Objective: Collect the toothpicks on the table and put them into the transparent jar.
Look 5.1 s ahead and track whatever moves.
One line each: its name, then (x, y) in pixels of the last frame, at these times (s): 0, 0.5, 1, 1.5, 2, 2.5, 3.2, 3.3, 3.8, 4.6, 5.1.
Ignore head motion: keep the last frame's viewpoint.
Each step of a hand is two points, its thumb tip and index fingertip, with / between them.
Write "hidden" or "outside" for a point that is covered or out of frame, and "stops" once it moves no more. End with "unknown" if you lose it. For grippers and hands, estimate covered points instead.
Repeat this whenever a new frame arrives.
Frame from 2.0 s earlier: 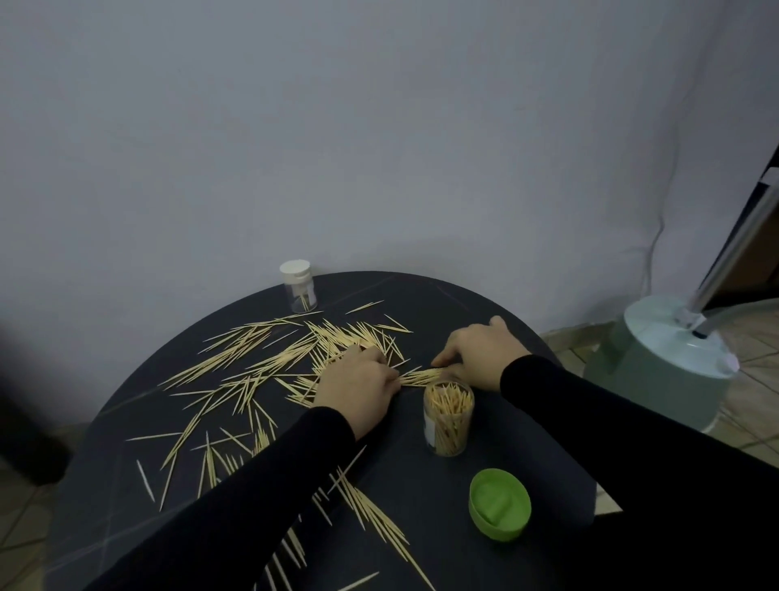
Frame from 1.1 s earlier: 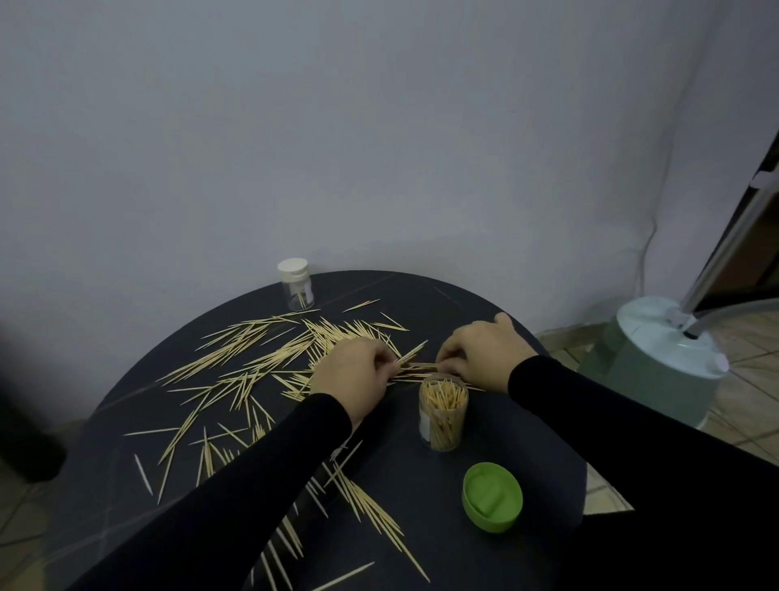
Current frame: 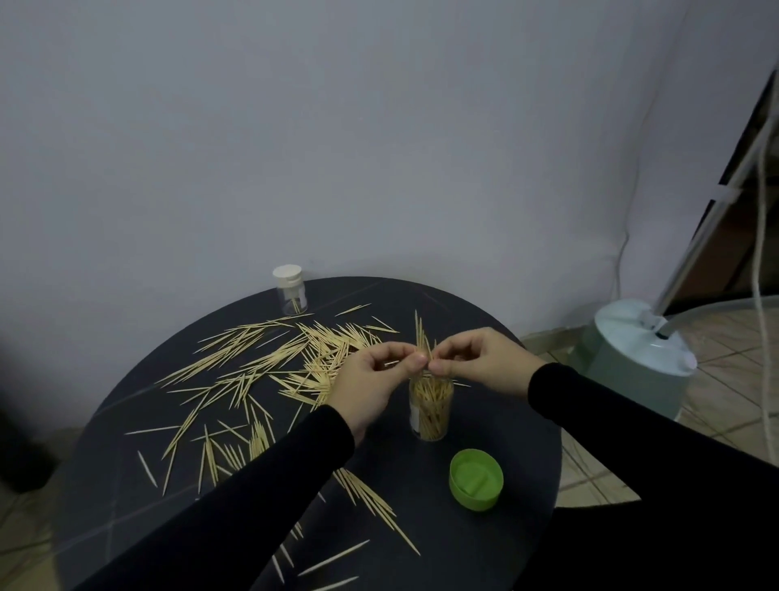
small bunch of toothpicks: (422, 345) (431, 384) hidden hidden hidden hidden hidden hidden hidden hidden hidden
small bunch of toothpicks: hidden hidden hidden hidden (393, 373) (395, 368) (400, 363) (401, 363) (427, 320) (425, 341) hidden
left hand: (423, 359)/(424, 355) (423, 366)/(421, 334) (449, 401)/(453, 360) (415, 360)/(424, 328) (394, 382)/(384, 355) (385, 364)/(379, 365) (380, 355)/(374, 356) (381, 358)/(376, 359) (380, 341)/(378, 345) (426, 368)/(428, 366) (423, 365)/(427, 344)
right hand: (425, 367)/(422, 365) (438, 391)/(425, 360) (436, 410)/(439, 397) (446, 402)/(423, 364) (432, 372)/(428, 361) (406, 360)/(404, 357) (421, 357)/(421, 357) (423, 358)/(421, 356) (434, 334)/(431, 338) (425, 353)/(423, 354) (435, 365)/(427, 350)

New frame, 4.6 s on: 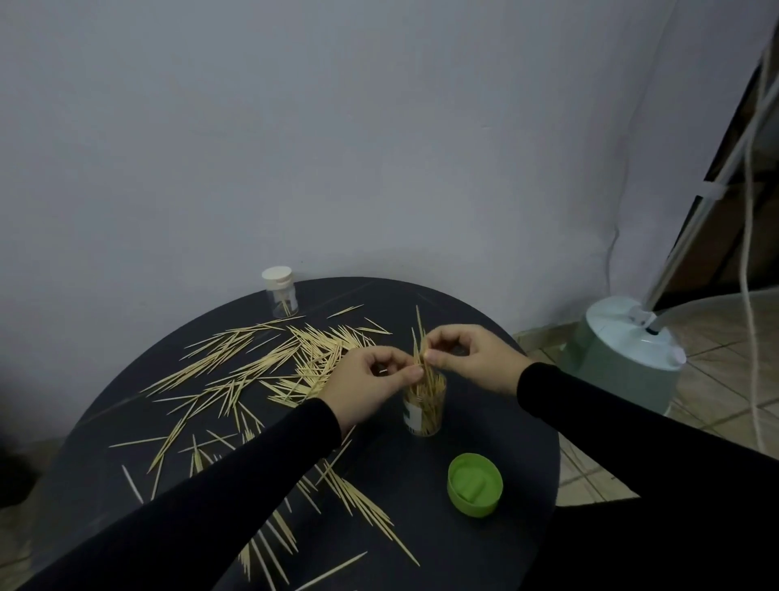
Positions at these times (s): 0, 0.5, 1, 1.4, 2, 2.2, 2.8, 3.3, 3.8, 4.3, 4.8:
open transparent toothpick jar: (425, 403) (425, 403) (425, 400) (424, 398) (427, 376) (442, 363) (435, 357) (412, 356) (400, 349) stops
left hand: (421, 371)/(423, 370) (419, 369)/(422, 347) (437, 392)/(442, 346) (424, 400)/(427, 360) (398, 344)/(403, 312) (408, 353)/(406, 330) (394, 367)/(392, 371) (366, 364)/(372, 361) (367, 333)/(378, 310) (372, 330)/(378, 322) (379, 373)/(378, 345)
right hand: (421, 356)/(418, 357) (430, 368)/(422, 353) (431, 414)/(420, 384) (429, 413)/(415, 380) (430, 385)/(427, 359) (441, 372)/(447, 348) (427, 363)/(440, 343) (405, 358)/(418, 335) (391, 351)/(408, 331) stops

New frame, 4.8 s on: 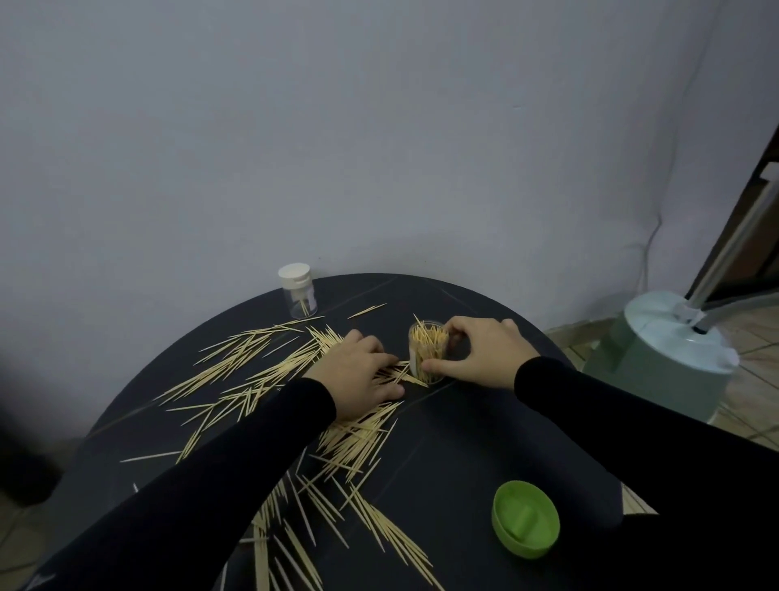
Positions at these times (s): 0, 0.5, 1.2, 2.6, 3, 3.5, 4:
open transparent toothpick jar: (427, 352) (442, 352) (446, 354) (426, 361) (426, 362) (432, 355) (432, 354)
small bunch of toothpicks: (405, 375) (418, 382) (404, 345) (426, 342) hidden hidden hidden
left hand: (407, 382)/(404, 350) (412, 372)/(416, 364) (398, 336)/(400, 326) (422, 332)/(429, 320) (412, 331)/(417, 320) (402, 365)/(408, 353) (408, 374)/(420, 362)
right hand: (419, 358)/(437, 335) (432, 356)/(454, 339) (437, 356)/(458, 336) (412, 369)/(431, 347) (413, 366)/(434, 346) (419, 358)/(445, 337) (421, 358)/(446, 339)

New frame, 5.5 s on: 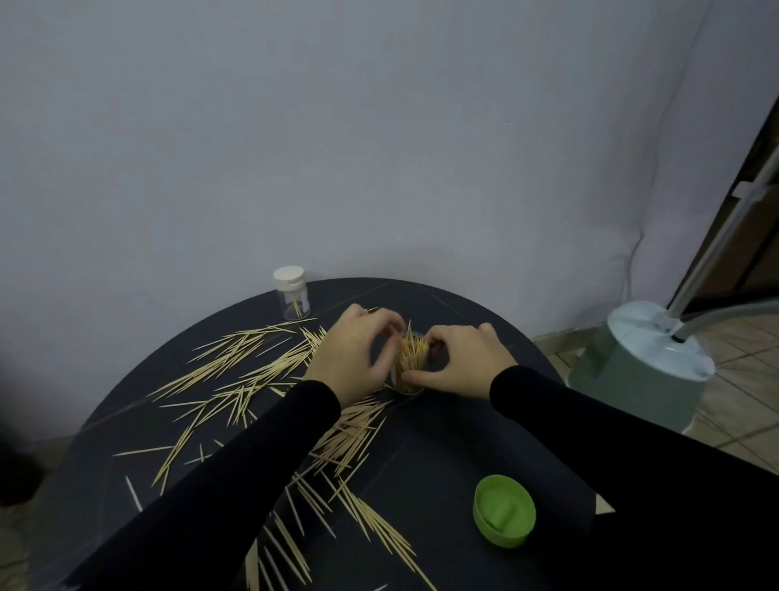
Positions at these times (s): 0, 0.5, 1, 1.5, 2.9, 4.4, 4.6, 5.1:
small bunch of toothpicks: hidden hidden hidden hidden (360, 383) (415, 318) (418, 312) (405, 329)
left hand: (397, 338)/(404, 326) (399, 373)/(419, 343) (374, 335)/(388, 317) (337, 407)/(337, 379) (336, 371)/(336, 367) (406, 307)/(405, 301) (414, 310)/(418, 312) (402, 320)/(404, 320)
right hand: (400, 367)/(419, 348) (401, 367)/(420, 351) (386, 358)/(404, 300) (338, 447)/(324, 409) (392, 390)/(390, 386) (418, 325)/(413, 318) (417, 322)/(413, 315) (403, 337)/(401, 330)

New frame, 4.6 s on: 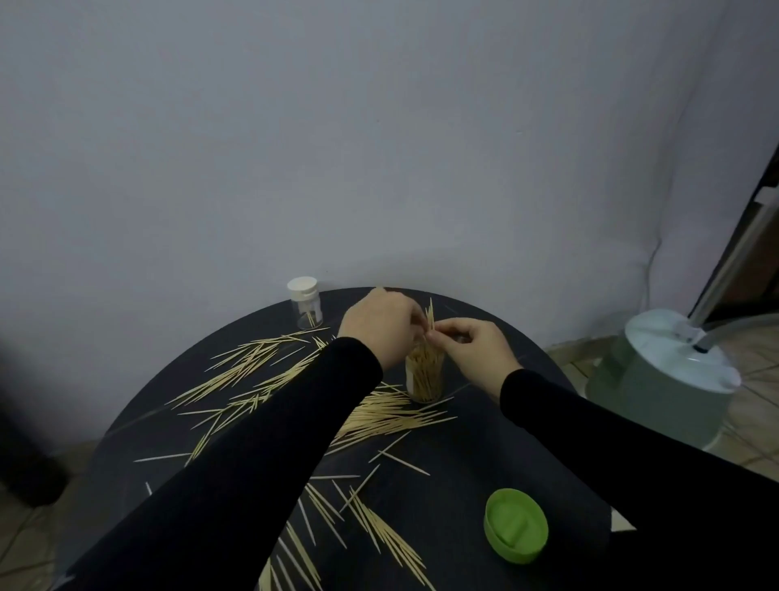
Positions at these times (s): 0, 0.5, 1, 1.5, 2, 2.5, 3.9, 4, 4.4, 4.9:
small bunch of toothpicks: (428, 323) (416, 340) hidden hidden hidden hidden hidden hidden hidden hidden
small bunch of toothpicks: hidden hidden hidden hidden hidden hidden (401, 403) (400, 391) (416, 322) (432, 328)
small bunch of toothpicks: hidden hidden hidden hidden hidden hidden (372, 389) (374, 389) (386, 372) (406, 316)
left hand: (424, 321)/(428, 323) (413, 331)/(415, 330) (410, 327)/(418, 324) (409, 370)/(431, 324) (417, 356)/(429, 320) (418, 363)/(434, 334) (374, 380)/(380, 373) (375, 379)/(381, 374) (382, 374)/(383, 369) (409, 319)/(413, 314)
right hand: (428, 333)/(424, 325) (414, 348)/(412, 340) (410, 366)/(417, 322) (413, 368)/(426, 334) (416, 364)/(426, 333) (417, 365)/(428, 329) (402, 404)/(403, 399) (405, 395)/(401, 392) (417, 330)/(410, 324) (429, 331)/(428, 325)

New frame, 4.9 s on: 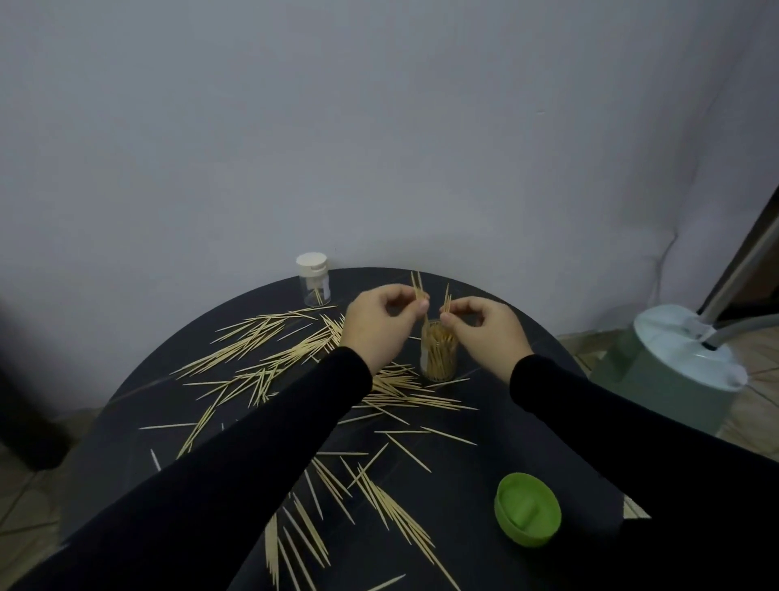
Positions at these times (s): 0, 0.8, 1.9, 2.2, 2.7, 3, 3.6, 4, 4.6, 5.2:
narrow cluster of toothpicks: (396, 513) (396, 513) (396, 513) (396, 513) (406, 521) (417, 508) (403, 425) (403, 418) (396, 403) (399, 401)
pair of toothpicks: hidden hidden hidden outside outside (356, 545) hidden hidden hidden hidden
left hand: (424, 298)/(427, 293) (439, 332)/(440, 293) (442, 349)/(436, 306) (403, 394)/(406, 388) outside/(366, 551) (364, 564)/(361, 540) (381, 426)/(386, 392) (384, 410)/(388, 390) (380, 404)/(373, 399) (381, 392)/(378, 392)
right hand: (442, 312)/(441, 306) (433, 341)/(438, 309) (432, 346)/(441, 297) (401, 378)/(420, 370) (383, 527)/(406, 492) (395, 514)/(399, 496) (407, 453)/(414, 427) (424, 459)/(426, 437) (410, 404)/(407, 392) (421, 400)/(422, 391)

